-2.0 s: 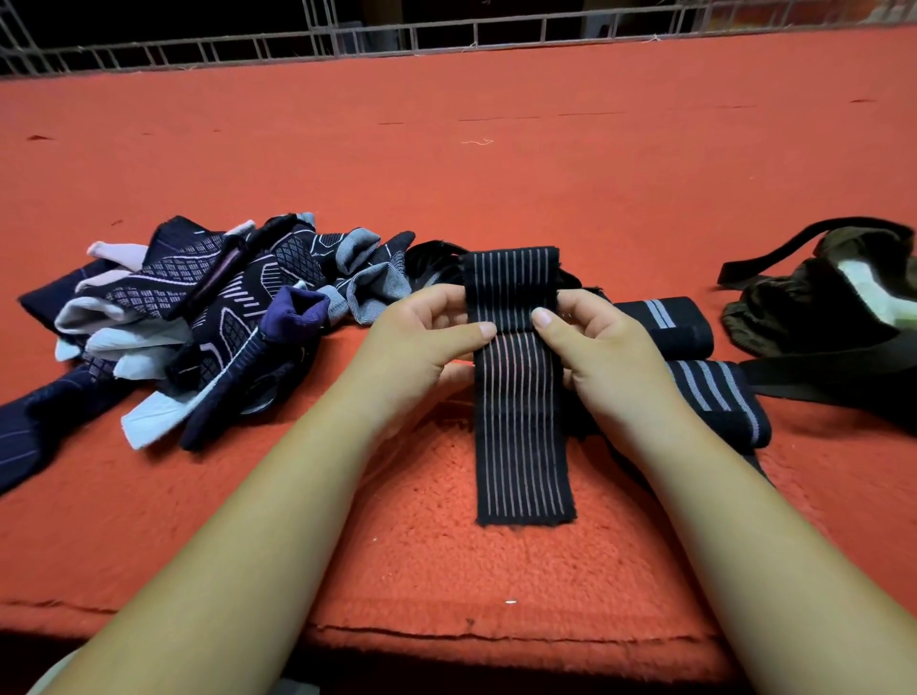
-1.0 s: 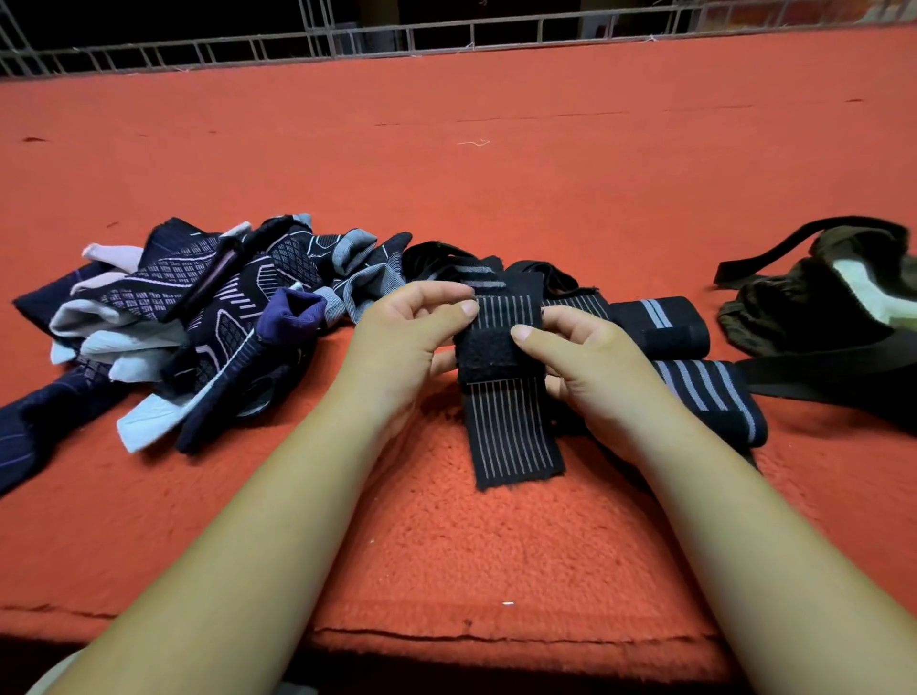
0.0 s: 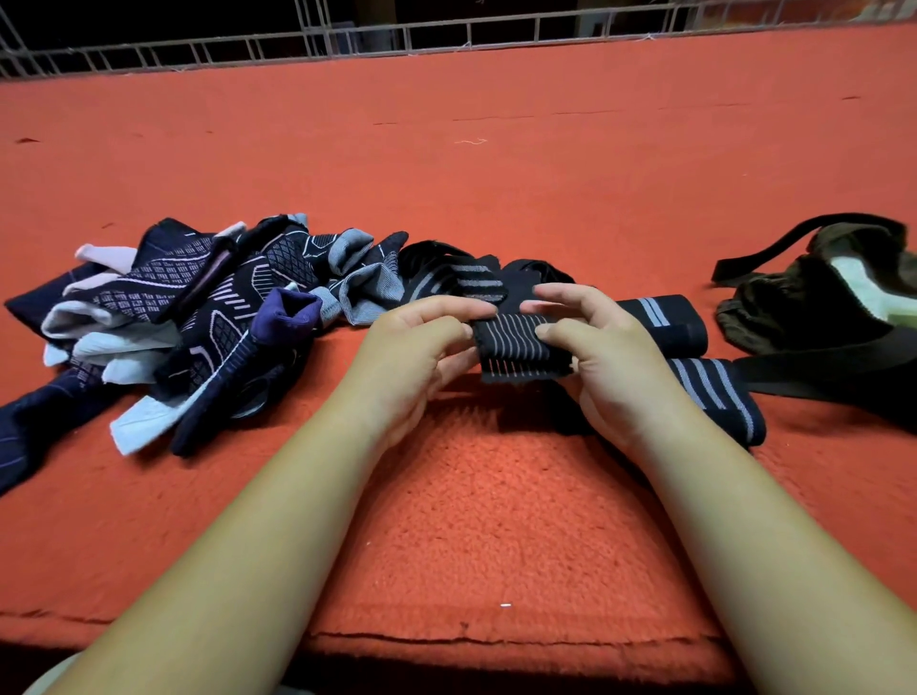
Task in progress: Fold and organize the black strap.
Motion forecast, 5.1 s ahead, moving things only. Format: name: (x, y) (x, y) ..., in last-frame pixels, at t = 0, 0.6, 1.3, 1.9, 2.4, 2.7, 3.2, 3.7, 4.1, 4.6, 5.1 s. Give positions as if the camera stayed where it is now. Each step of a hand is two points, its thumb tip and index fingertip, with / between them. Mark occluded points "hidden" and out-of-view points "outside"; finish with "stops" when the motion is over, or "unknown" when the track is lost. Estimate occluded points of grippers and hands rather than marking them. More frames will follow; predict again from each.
black pinstriped elastic strap: (519, 347) (546, 335) (586, 314) stops
black pinstriped elastic strap: (527, 275) (527, 275) (527, 275) (524, 272) (487, 282) (470, 243) (487, 232) (479, 180) (432, 265) (464, 414) (470, 413)
black pinstriped elastic strap: hidden hidden hidden hidden (455, 331) (394, 284) hidden hidden hidden hidden hidden
black wrap with wide gray stripes: (449, 275) (449, 275) (449, 275) (446, 269) (423, 285) (385, 282) (390, 287) stops
left hand: (467, 337)/(489, 314) (521, 332)/(514, 315) (530, 342)/(528, 342) (497, 320)/(475, 283) (443, 325)/(433, 274) (396, 302)/(375, 260) (468, 290)/(432, 201) (448, 105)/(459, 141) (405, 214)/(427, 219) (407, 329)/(426, 340) (413, 291)/(428, 294)
right hand: (538, 330)/(533, 293) (576, 315)/(555, 292) (594, 335)/(586, 336) (567, 326)/(556, 335) (462, 302)/(494, 223) (509, 222)/(517, 242) (507, 194)/(504, 214) (543, 102)/(532, 139) (540, 156)/(475, 265) (487, 349)/(443, 326) (456, 336)/(455, 338)

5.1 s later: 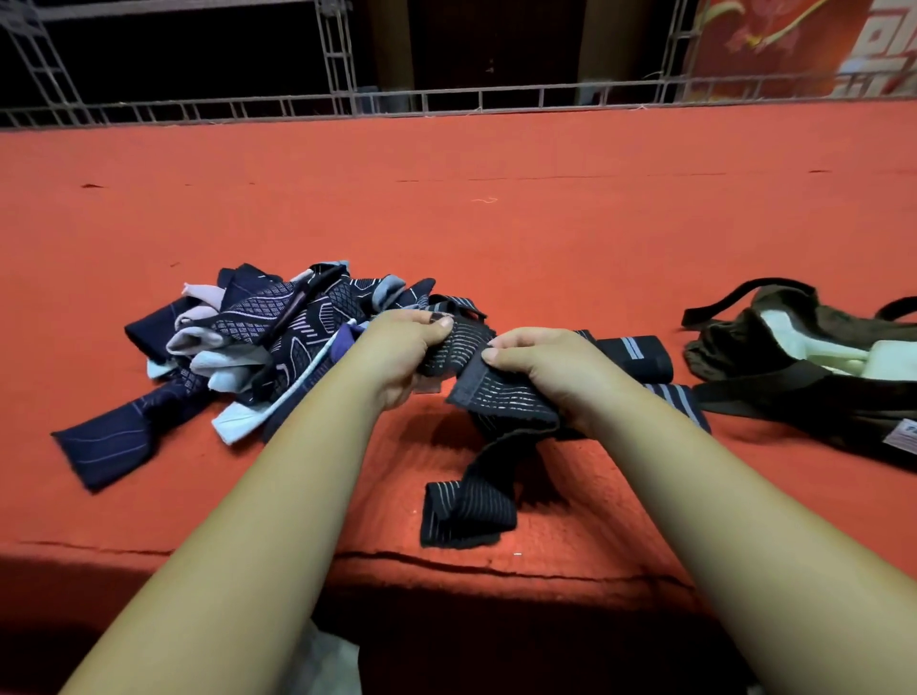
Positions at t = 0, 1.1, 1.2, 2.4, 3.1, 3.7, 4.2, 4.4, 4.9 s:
black pinstriped elastic strap: (494, 416) (479, 355) (486, 354) (531, 422) (524, 413) (511, 402) (516, 404) (510, 406) (512, 391)
left hand: (452, 326)/(462, 329) (475, 184)/(481, 179) (465, 178)/(467, 173) (517, 378)/(519, 348) (499, 347)/(508, 352) (484, 343)/(487, 333) (493, 333)/(500, 338) (490, 340)/(495, 335) (495, 348)/(499, 346)
right hand: (486, 359)/(485, 361) (501, 279)/(484, 286) (506, 269)/(488, 281) (551, 375)/(529, 363) (532, 369)/(524, 354) (540, 350)/(523, 330) (537, 347)/(529, 320) (528, 346)/(527, 323) (531, 334)/(520, 334)

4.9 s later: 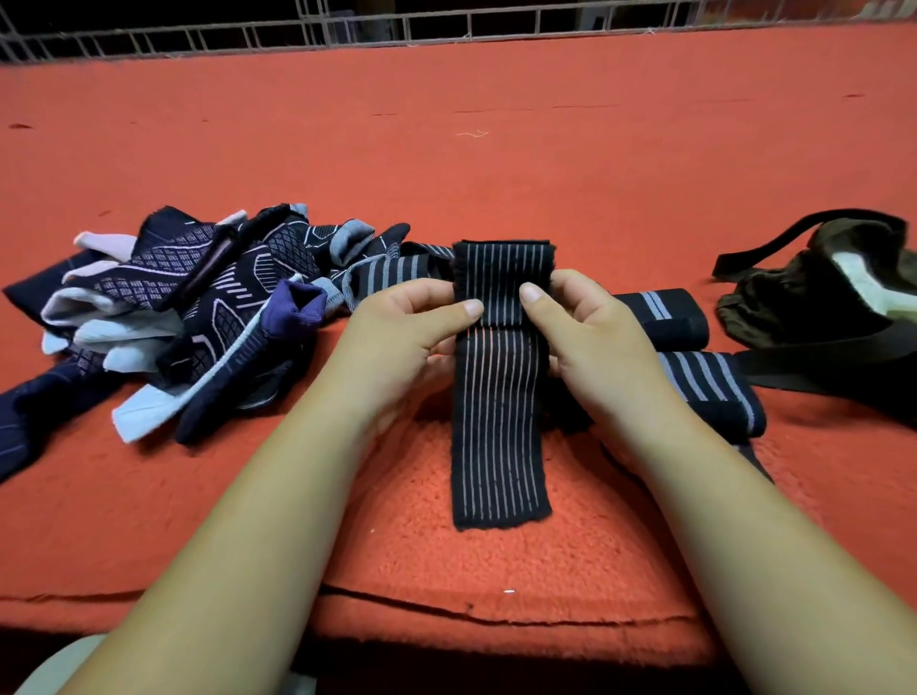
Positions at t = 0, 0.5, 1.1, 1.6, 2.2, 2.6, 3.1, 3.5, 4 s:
black pinstriped elastic strap: (500, 365) (507, 358) (498, 338) (513, 316) (520, 320) (533, 311) (615, 320) (619, 366) (610, 352)
black pinstriped elastic strap: (513, 262) (513, 262) (513, 262) (513, 262) (513, 262) (513, 262) (513, 262) (513, 262) (538, 279)
left hand: (477, 310)/(482, 306) (447, 289)/(474, 275) (465, 292)/(474, 290) (481, 306)/(480, 298) (457, 309)/(473, 286) (495, 308)/(503, 301) (556, 336)/(542, 300) (570, 377)/(552, 348) (548, 353)/(535, 319)
right hand: (526, 289)/(511, 290) (541, 292)/(522, 285) (516, 313)/(510, 302) (540, 290)/(512, 278) (565, 269)/(515, 283) (553, 308)/(538, 255) (611, 296)/(600, 272) (612, 349)/(599, 329) (595, 320)/(593, 303)

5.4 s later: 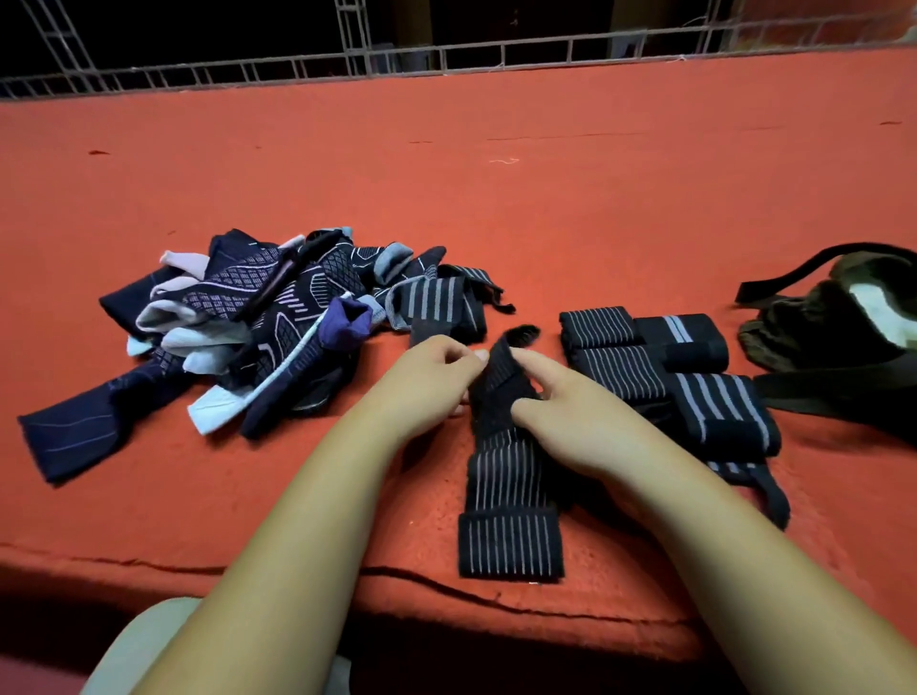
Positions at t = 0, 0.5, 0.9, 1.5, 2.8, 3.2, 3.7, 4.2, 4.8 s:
black pinstriped elastic strap: (507, 459) (496, 454) (496, 453) (443, 439) (452, 459) (457, 451) (469, 416) (454, 433) (474, 406)
left hand: (488, 349)/(484, 375) (458, 305)/(478, 294) (475, 312)/(498, 289) (453, 309)/(461, 310) (458, 354)/(473, 339) (441, 345)/(451, 318) (461, 321)/(466, 308) (456, 343)/(479, 329) (474, 328)/(483, 320)
right hand: (516, 407)/(483, 363) (509, 342)/(500, 390) (500, 350)/(519, 333) (517, 367)/(503, 344) (529, 339)/(486, 339) (507, 373)/(499, 334) (528, 339)/(511, 318) (506, 355)/(496, 336) (518, 333)/(504, 342)

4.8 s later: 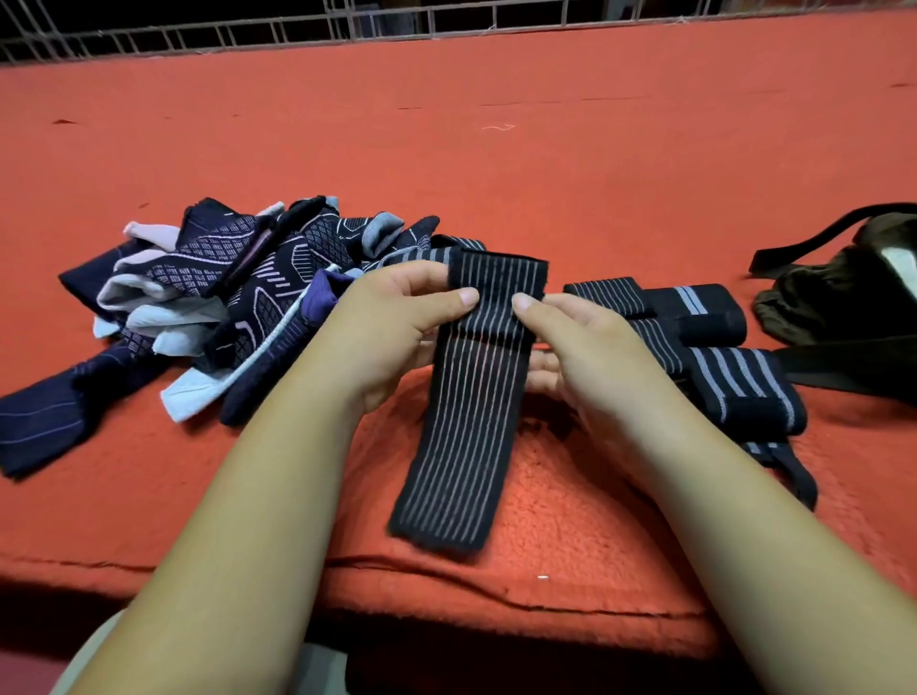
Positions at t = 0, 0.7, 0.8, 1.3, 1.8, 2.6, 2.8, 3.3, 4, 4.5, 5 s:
black pinstriped elastic strap: (474, 387) (499, 351) (500, 350) (502, 344) (517, 329) (525, 316) (528, 303) (645, 281) (681, 254) (668, 259) (660, 258)
left hand: (471, 301)/(482, 292) (465, 309)/(480, 289) (460, 308)/(480, 283) (480, 303)/(483, 301) (488, 324)/(481, 332) (486, 324)/(497, 318) (483, 312)/(491, 301) (511, 306)/(493, 300) (580, 295)/(593, 281) (553, 296)/(569, 283) (449, 323)/(413, 299)
right hand: (521, 305)/(505, 316) (534, 306)/(505, 287) (539, 309)/(509, 281) (532, 309)/(527, 266) (529, 303)/(519, 310) (535, 318)/(538, 267) (527, 309)/(540, 270) (601, 310)/(593, 291) (646, 283)/(625, 281) (634, 277)/(614, 279) (538, 265)/(519, 269)

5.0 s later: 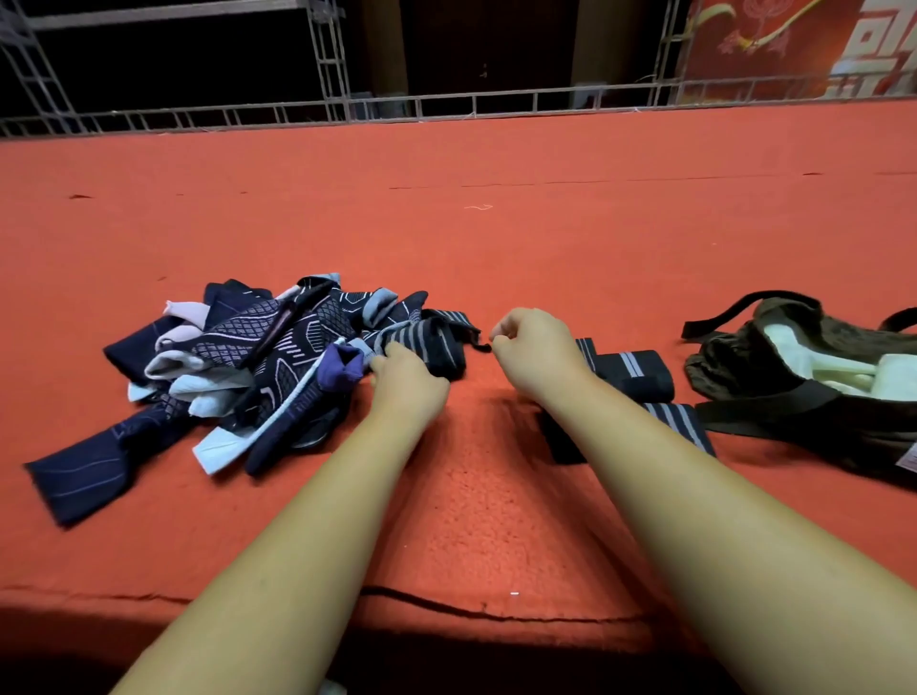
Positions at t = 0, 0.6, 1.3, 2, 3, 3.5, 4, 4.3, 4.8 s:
black wrap with wide gray stripes: (423, 344) (435, 355) (456, 335) (456, 364) (484, 416) (495, 485) (500, 487) (502, 491) (506, 484)
left hand: (439, 384)/(408, 365) (447, 376)/(420, 339) (447, 216)/(442, 220) (459, 138)/(465, 182) (412, 171)/(419, 170) (436, 351)/(456, 320) (441, 357)/(458, 330) (450, 356)/(470, 329) (475, 379)/(468, 350)
right hand: (509, 339)/(494, 341) (467, 376)/(446, 329) (458, 249)/(444, 267) (466, 202)/(442, 163) (450, 279)/(440, 304) (490, 361)/(470, 364) (486, 363)/(473, 376) (493, 368)/(481, 372) (504, 372)/(505, 356)

